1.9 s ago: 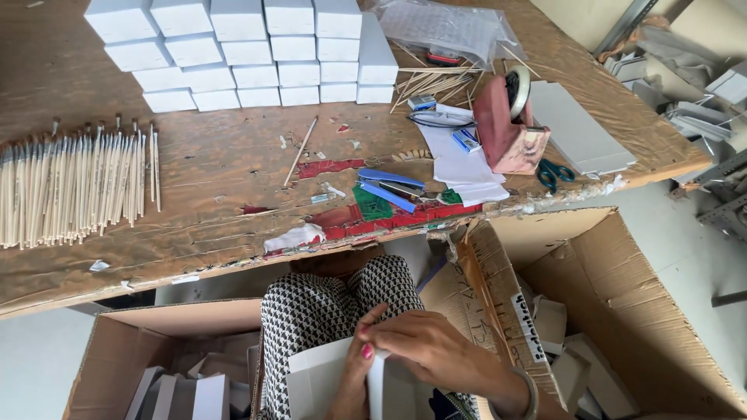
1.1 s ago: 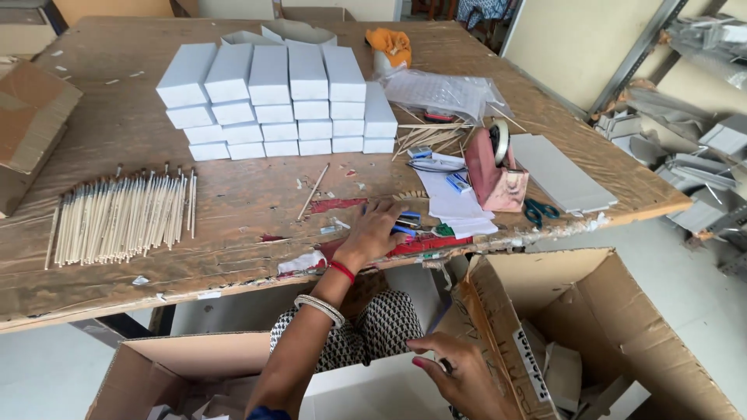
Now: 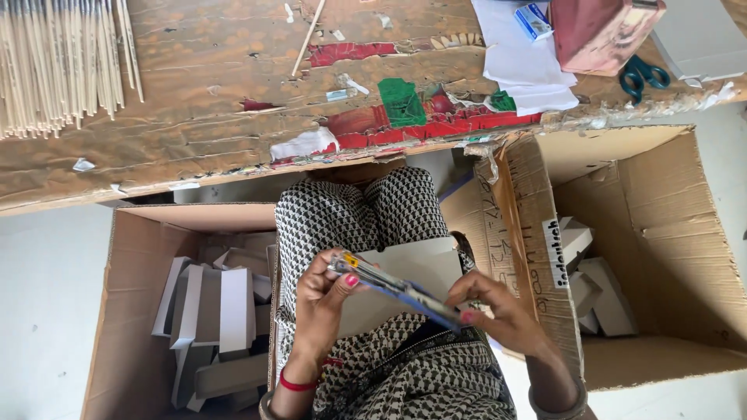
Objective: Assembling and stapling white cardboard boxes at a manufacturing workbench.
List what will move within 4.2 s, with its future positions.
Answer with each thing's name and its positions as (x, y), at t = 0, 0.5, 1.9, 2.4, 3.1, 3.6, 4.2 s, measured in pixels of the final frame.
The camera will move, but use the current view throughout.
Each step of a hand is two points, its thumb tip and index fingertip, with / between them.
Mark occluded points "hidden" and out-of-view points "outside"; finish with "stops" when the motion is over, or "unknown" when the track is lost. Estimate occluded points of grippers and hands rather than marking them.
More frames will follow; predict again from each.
blue stapler: (394, 289) (442, 296) (445, 336) (445, 338) (448, 340) (450, 341) (423, 293)
strip of staples: (337, 94) (337, 94) (413, 273) (411, 277) (415, 278) hidden hidden
left hand: (359, 274)/(357, 258) (376, 178)/(379, 163) (397, 277)/(402, 265) (397, 280)/(403, 270) (400, 283)/(412, 269) (392, 284)/(410, 271) (438, 332)/(401, 271)
right hand: (462, 311)/(450, 295) (446, 255)/(411, 260) (416, 293)/(402, 296) (418, 298)/(404, 292) (418, 298)/(401, 283) (421, 295)/(402, 278) (425, 254)/(408, 253)

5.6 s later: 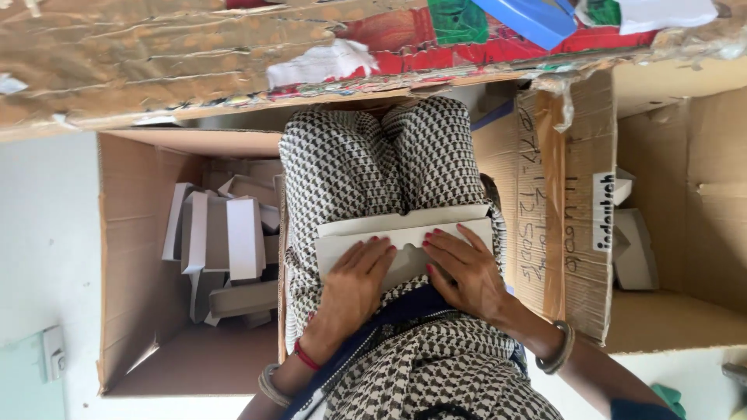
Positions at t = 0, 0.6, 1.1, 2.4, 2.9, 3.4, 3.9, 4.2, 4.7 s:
blue stapler: (525, 16) (525, 16) (525, 16) (525, 16) (525, 16) (525, 16) (525, 16) (425, 54) outside
white cardboard box: (405, 245) (512, 257) (417, 208) (431, 280) (450, 315) (425, 351) (435, 292) (443, 303) (448, 342)
left hand: (375, 270)/(389, 248) (402, 260)/(421, 243) (419, 265)/(408, 189) (444, 295)/(413, 209) (426, 343)/(423, 312) (399, 365)/(436, 330) (402, 296)/(425, 272) (413, 298)/(441, 267) (427, 339)/(466, 293)
right hand: (433, 260)/(423, 246) (479, 213)/(441, 240) (422, 319)/(450, 244) (467, 288)/(477, 219) (526, 294)/(485, 293) (503, 222)/(509, 227) (504, 52)/(428, 11) (443, 73)/(417, 22) (497, 388)/(561, 327)

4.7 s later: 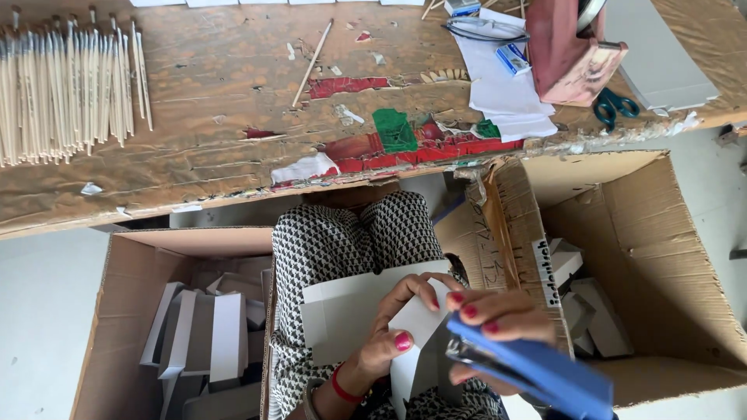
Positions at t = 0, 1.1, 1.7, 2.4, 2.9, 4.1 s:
blue stapler: (528, 367) (531, 354) (403, 132) (407, 124) (407, 124) (487, 152)
white cardboard box: (423, 344) (432, 352) (349, 312) (403, 284) (419, 314) (408, 329)
left hand: (404, 338)/(433, 308) (419, 346)/(447, 272) (268, 353)/(234, 278) (405, 297)/(380, 243) (398, 332)/(402, 321) (382, 324)/(408, 306)
right hand: (461, 373)/(492, 311) (460, 349)/(499, 316) (416, 164)/(425, 107) (422, 298)/(428, 234) (467, 294)/(440, 312) (497, 162)/(470, 127)

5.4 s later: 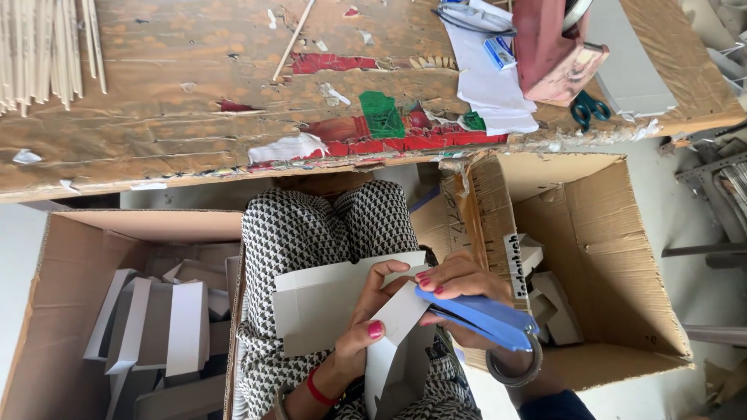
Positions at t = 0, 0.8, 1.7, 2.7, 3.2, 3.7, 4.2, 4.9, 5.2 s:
blue stapler: (479, 317) (403, 130) (403, 130) (403, 130) (403, 130) (403, 130) (403, 130) (403, 130) (396, 123)
white cardboard box: (399, 344) (403, 352) (598, 341) stops
white cardboard box: (324, 306) (324, 306) (364, 316) (417, 246) (379, 244) (404, 281) (418, 308) (402, 325) (406, 323)
left hand: (381, 324)/(405, 265) (376, 297)/(400, 276) (341, 317)/(349, 282) (360, 287)/(365, 246) (393, 295)/(376, 253) (414, 307)/(385, 241) (390, 350)/(395, 317) (367, 317)/(398, 297) (377, 313)/(404, 293)
right hand: (420, 327)/(443, 295) (421, 319)/(389, 286) (366, 330)/(362, 286) (435, 292)/(411, 245) (411, 252)/(404, 222) (424, 272)/(418, 238) (469, 311)/(428, 308) (440, 274)/(436, 278) (399, 142)/(406, 92)

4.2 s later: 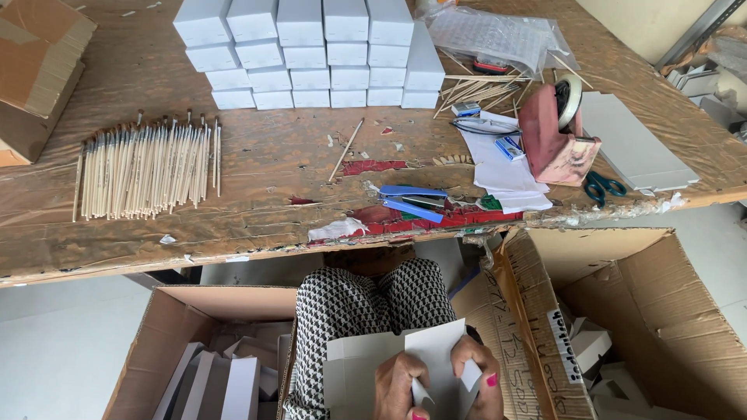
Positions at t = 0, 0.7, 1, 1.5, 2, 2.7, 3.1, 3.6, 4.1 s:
blue stapler: (412, 203) (412, 203) (409, 202) (477, 235) (472, 377) (487, 342) (412, 189) (416, 184) (416, 184)
white cardboard box: (440, 367) (419, 376) (421, 373) (415, 362) (411, 386) (419, 377) (358, 370) (448, 282) (425, 361)
left hand: (413, 409)/(420, 380) (384, 364)/(414, 350) (393, 361)/(420, 347) (395, 350)/(420, 328) (412, 363)/(439, 343) (405, 363)/(431, 327) (324, 379)/(324, 331) (432, 369)/(404, 313) (415, 378)/(414, 345)
right hand: (490, 372)/(453, 371) (455, 331)/(454, 336) (415, 218)/(418, 179) (491, 246)/(469, 220) (418, 400)/(440, 352) (441, 356)/(458, 323) (425, 211)/(429, 171) (450, 278)/(460, 238) (475, 351)/(443, 353)

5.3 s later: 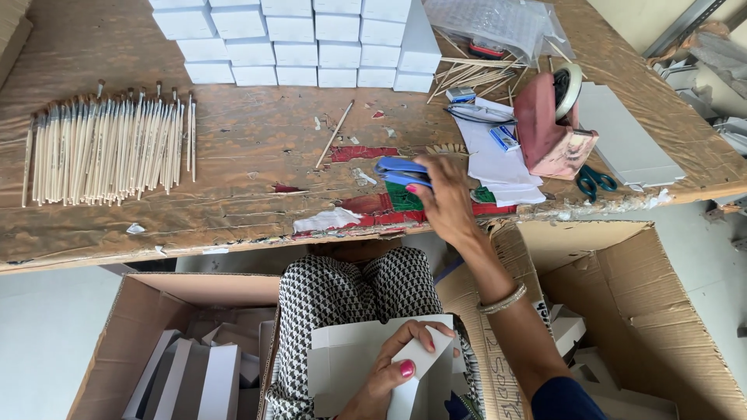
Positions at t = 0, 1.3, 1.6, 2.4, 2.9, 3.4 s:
blue stapler: (405, 173) (480, 360) (465, 274) (421, 194) stops
white cardboard box: (420, 373) (417, 398) (424, 391) (637, 334) (592, 349) (592, 349)
white cardboard box: (348, 364) (348, 364) (348, 364) (348, 364) (348, 364) (399, 376)
single wooden paintbrush: (334, 134) (334, 134) (334, 134) (334, 134) (333, 117) hidden
left hand: (408, 364)/(427, 351) (403, 367)/(428, 322) (397, 356)/(427, 335) (392, 241)/(391, 229) (321, 145)/(317, 142) (377, 360)/(378, 337)
right hand: (420, 187)/(422, 164) (434, 371)/(456, 339) (447, 319)/(450, 253) (719, 337)/(715, 321) (478, 324)/(477, 308) (413, 357)/(407, 335)

